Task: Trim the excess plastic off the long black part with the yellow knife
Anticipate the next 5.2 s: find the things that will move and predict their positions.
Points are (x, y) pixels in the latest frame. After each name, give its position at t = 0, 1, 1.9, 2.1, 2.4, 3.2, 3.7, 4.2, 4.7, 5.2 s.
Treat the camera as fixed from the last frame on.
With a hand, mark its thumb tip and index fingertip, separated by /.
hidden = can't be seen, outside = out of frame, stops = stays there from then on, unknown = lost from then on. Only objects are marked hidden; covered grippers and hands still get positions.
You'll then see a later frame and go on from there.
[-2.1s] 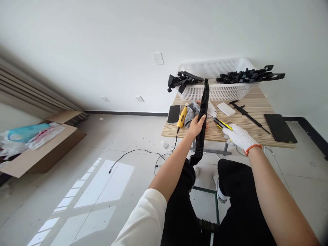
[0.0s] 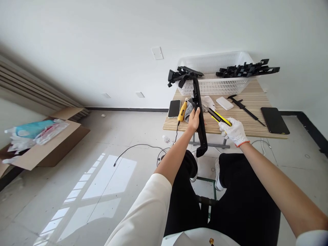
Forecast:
long black plastic part: (199, 113) (201, 114) (203, 114) (203, 112) (202, 114) (203, 113) (204, 111) (210, 111) (208, 112) (212, 115)
yellow utility knife: (220, 118) (218, 116) (218, 116) (219, 116) (217, 115) (217, 111) (216, 111) (220, 111) stops
left hand: (199, 107)/(200, 112) (202, 108)/(203, 111) (204, 109)/(204, 112) (205, 110)/(205, 113) (204, 109)/(204, 113) (205, 110)/(205, 114) (206, 111)/(206, 113) (214, 116)/(204, 123) (212, 116)/(203, 122) (217, 125)/(209, 126)
right hand: (217, 124)/(222, 124) (215, 121)/(221, 122) (215, 121)/(220, 123) (216, 122)/(219, 124) (215, 120)/(218, 122) (215, 117)/(219, 120) (215, 117)/(219, 121) (217, 116)/(220, 121) (218, 114)/(219, 116) (218, 114)/(219, 116)

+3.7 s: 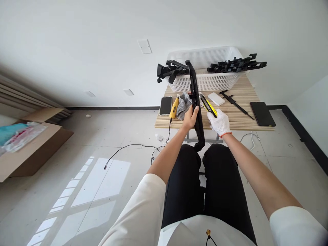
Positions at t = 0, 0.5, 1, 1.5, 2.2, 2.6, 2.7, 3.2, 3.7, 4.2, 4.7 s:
long black plastic part: (196, 106) (202, 106) (200, 107) (204, 110) (206, 116) (203, 118) (204, 119) (205, 124) (204, 127) (204, 123) (203, 118)
left hand: (198, 107)/(198, 109) (206, 112)/(197, 119) (205, 111)/(196, 118) (210, 120)/(202, 122) (211, 124)/(210, 126) (208, 125)/(206, 126) (209, 127)/(209, 127) (213, 128)/(207, 122) (210, 124)/(201, 129) (210, 124)/(202, 128) (208, 121)/(202, 119)
right hand: (208, 112)/(211, 116) (209, 111)/(213, 116) (210, 109)/(211, 111) (210, 109)/(211, 111) (210, 109)/(212, 110) (209, 109)/(212, 111) (209, 109)/(212, 111) (210, 110)/(212, 112) (211, 113)/(212, 106) (212, 111)/(216, 105) (211, 111)/(217, 105)

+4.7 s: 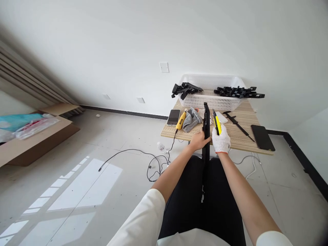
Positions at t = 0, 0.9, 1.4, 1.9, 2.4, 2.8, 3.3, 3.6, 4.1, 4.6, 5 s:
left hand: (211, 136)/(205, 133) (212, 139)/(206, 134) (213, 137)/(208, 130) (214, 135)/(208, 131) (209, 130)/(208, 123) stops
right hand: (214, 127)/(220, 123) (215, 127)/(220, 123) (214, 126)/(217, 126) stops

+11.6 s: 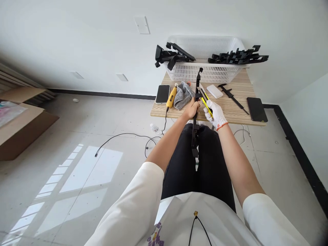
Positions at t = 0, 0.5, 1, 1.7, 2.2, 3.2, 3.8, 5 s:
long black plastic part: (196, 110) (194, 109) (195, 109) (195, 108) (196, 103) (199, 101) (197, 97) (198, 91)
yellow utility knife: (206, 103) (207, 98) (207, 97) (209, 95) (212, 108) stops
left hand: (198, 104)/(198, 103) (194, 106)/(199, 100) (194, 106)/(198, 98) (193, 106)/(193, 100) (195, 101)/(197, 95) (199, 106)/(202, 96) (195, 99)/(198, 94) (196, 101)/(200, 95)
right hand: (206, 100)/(206, 104) (208, 97)/(209, 101) (207, 97)/(209, 100) (207, 97)/(210, 100) (212, 109)/(216, 110) stops

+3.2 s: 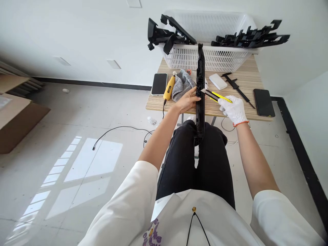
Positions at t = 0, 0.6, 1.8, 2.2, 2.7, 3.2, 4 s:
long black plastic part: (200, 94) (199, 88) (200, 82) (198, 77) stops
left hand: (201, 99)/(204, 87) (196, 91)/(199, 85) (197, 93)/(202, 87) (196, 91)/(201, 85) (196, 89)/(201, 86) (201, 93)/(204, 88) (202, 99)/(200, 92)

